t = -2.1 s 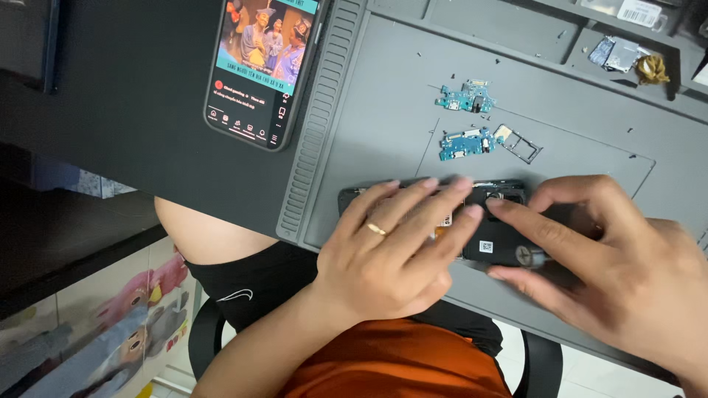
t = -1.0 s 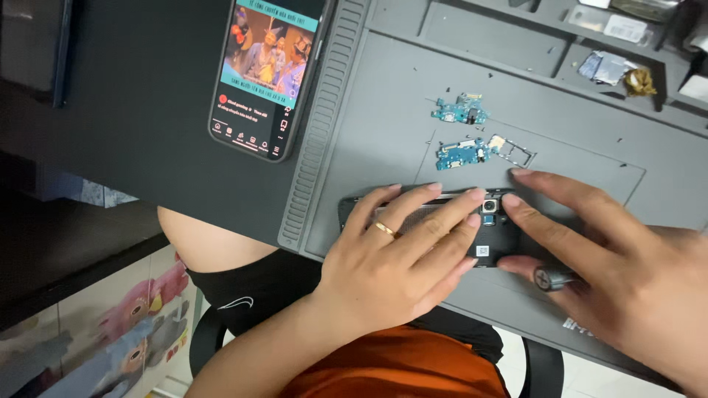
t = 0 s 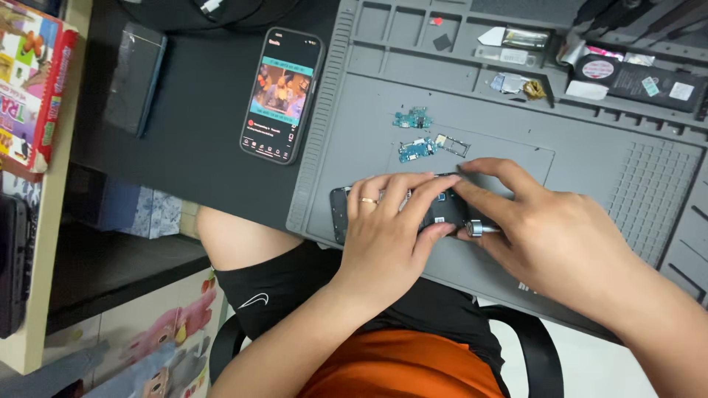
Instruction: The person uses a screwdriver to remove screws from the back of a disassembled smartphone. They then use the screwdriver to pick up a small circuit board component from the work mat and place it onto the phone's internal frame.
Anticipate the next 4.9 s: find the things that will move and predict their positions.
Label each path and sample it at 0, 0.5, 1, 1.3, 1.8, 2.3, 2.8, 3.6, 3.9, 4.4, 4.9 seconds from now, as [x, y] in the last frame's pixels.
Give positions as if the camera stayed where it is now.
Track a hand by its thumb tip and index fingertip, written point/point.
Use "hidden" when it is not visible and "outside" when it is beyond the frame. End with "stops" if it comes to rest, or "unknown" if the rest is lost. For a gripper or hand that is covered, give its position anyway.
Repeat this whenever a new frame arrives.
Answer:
dark grey precision screwdriver: [485, 228] [574, 194] [502, 295] [484, 301] [673, 187] [626, 108] [605, 109] [555, 187] [548, 187] stops
left hand: [447, 222]/[451, 180] [443, 229]/[438, 177] [432, 247]/[431, 209] [435, 245]/[429, 209] [425, 236]/[444, 207] [425, 234]/[441, 212] [424, 236]/[440, 212] [429, 233]/[436, 205] stops
right hand: [481, 234]/[459, 184] [551, 164]/[517, 155] [510, 291]/[458, 245] [502, 275]/[449, 240] [704, 175]/[594, 189] [646, 78]/[585, 119] [609, 87]/[567, 125] [567, 181]/[527, 182] [546, 186]/[515, 180] [541, 184]/[511, 181] [531, 183]/[503, 177]

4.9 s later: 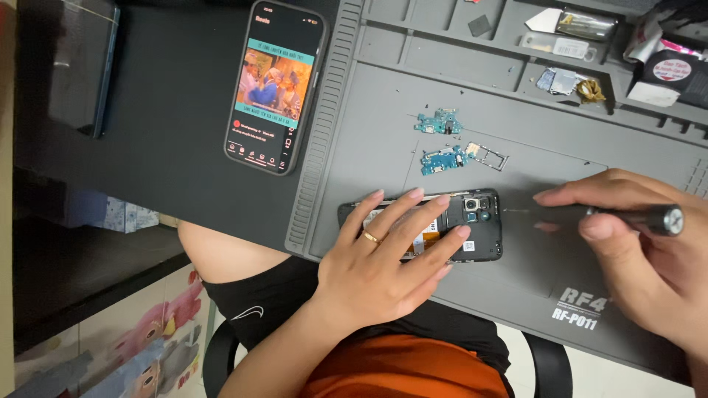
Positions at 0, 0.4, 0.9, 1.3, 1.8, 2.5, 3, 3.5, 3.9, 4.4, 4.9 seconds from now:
dark grey precision screwdriver: [603, 216] [590, 222] [587, 237] [554, 231] [528, 223] [516, 221] [524, 231] [502, 235] [509, 228] [534, 227] [542, 320]
left hand: [449, 253]/[464, 229] [448, 253]/[464, 230] [448, 254]/[463, 232] [445, 257]/[459, 233] [444, 263]/[455, 239] [445, 269]/[455, 238] [446, 265]/[457, 237] [442, 266]/[459, 238] [442, 265]/[461, 235] [442, 266]/[461, 235] [447, 261]/[461, 228]
right hand: [591, 217]/[545, 198] [567, 224]/[529, 208] [548, 244]/[521, 218] [535, 223]/[529, 204] [520, 230]/[562, 233] [514, 227]/[552, 234] [529, 240]/[529, 225] [526, 239]/[554, 241] [515, 246]/[567, 259] [519, 236]/[590, 256] [521, 335]/[541, 316]

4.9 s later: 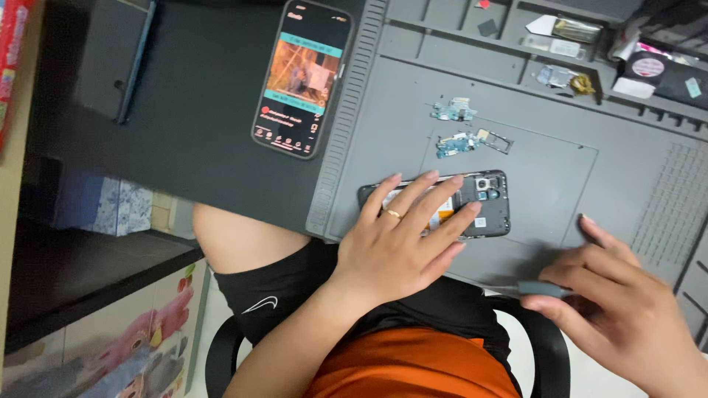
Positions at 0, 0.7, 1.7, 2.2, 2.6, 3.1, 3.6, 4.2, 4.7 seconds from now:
dark grey precision screwdriver: [548, 290] [576, 250] [637, 205] [616, 220] [588, 239] [516, 287] [498, 303] [498, 311] [499, 315]
left hand: [462, 238]/[475, 204] [463, 239]/[477, 207] [465, 235]/[471, 200] [464, 236]/[472, 201] [462, 234]/[470, 202] [470, 259]/[470, 204] [456, 241]/[469, 203] [454, 250]/[467, 202] [456, 240]/[468, 204]
right hand: [530, 305]/[546, 288] [556, 273]/[557, 245] [635, 228]/[632, 201] unknown

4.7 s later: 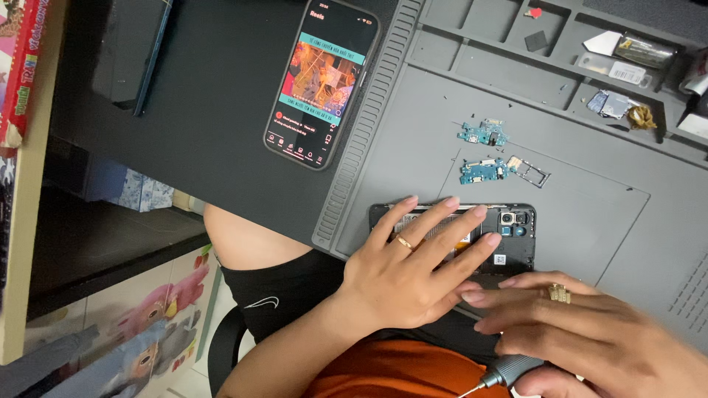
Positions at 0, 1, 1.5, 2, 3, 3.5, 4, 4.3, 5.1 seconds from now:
dark grey precision screwdriver: [515, 368] [542, 353] [537, 348] [536, 345] [537, 343] [538, 342] [538, 341] [541, 340] outside
left hand: [476, 273]/[495, 235] [484, 281]/[496, 237] [481, 274]/[497, 236] [485, 282]/[497, 238] [487, 285]/[497, 237] [486, 283]/[497, 236] [486, 282]/[497, 236] [486, 280]/[497, 236] outside
right hand: [521, 387]/[498, 354] [530, 368]/[501, 343] [530, 363]/[500, 335] [528, 357]/[500, 331] [534, 358]/[507, 328] [532, 356]/[506, 328] [530, 355]/[505, 325] [535, 354]/[506, 324] outside

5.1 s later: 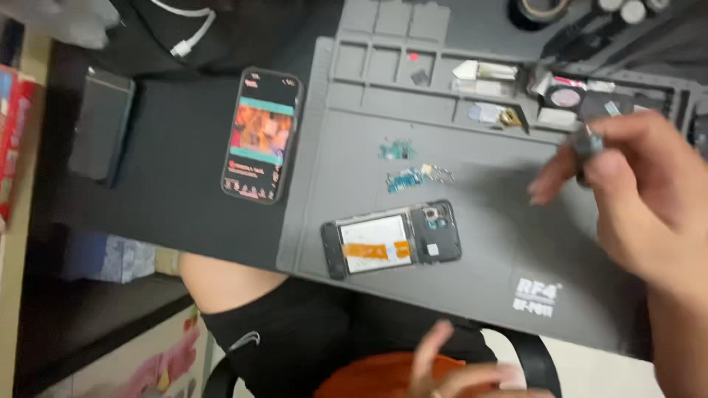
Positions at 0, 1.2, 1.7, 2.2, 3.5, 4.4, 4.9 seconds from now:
dark grey precision screwdriver: [585, 153] [592, 150] [586, 212] [580, 273] [495, 270] [486, 275] [483, 276]
left hand: [524, 393]/[551, 388] [372, 231]/[378, 216] [408, 252]/[390, 239] [434, 276]/[403, 256] [423, 268]/[408, 266] [419, 270]/[406, 270] [421, 275]/[409, 266]
right hand: [597, 149]/[582, 144] [581, 148]/[580, 144] unknown

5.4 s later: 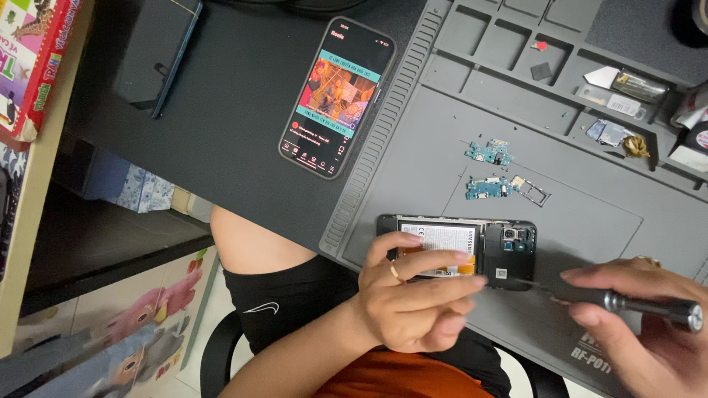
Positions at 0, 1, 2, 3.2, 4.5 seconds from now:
dark grey precision screwdriver: [608, 300] [578, 285] [539, 329] [497, 283] [585, 203]
left hand: [454, 319]/[477, 299] [418, 294]/[471, 314] [477, 276]/[486, 262] [415, 263]/[414, 222] [484, 171]/[490, 143]
right hand: [573, 307]/[574, 278] [550, 289]/[554, 272] [507, 330]/[491, 297] [502, 301]/[537, 296] [581, 225]/[575, 186]

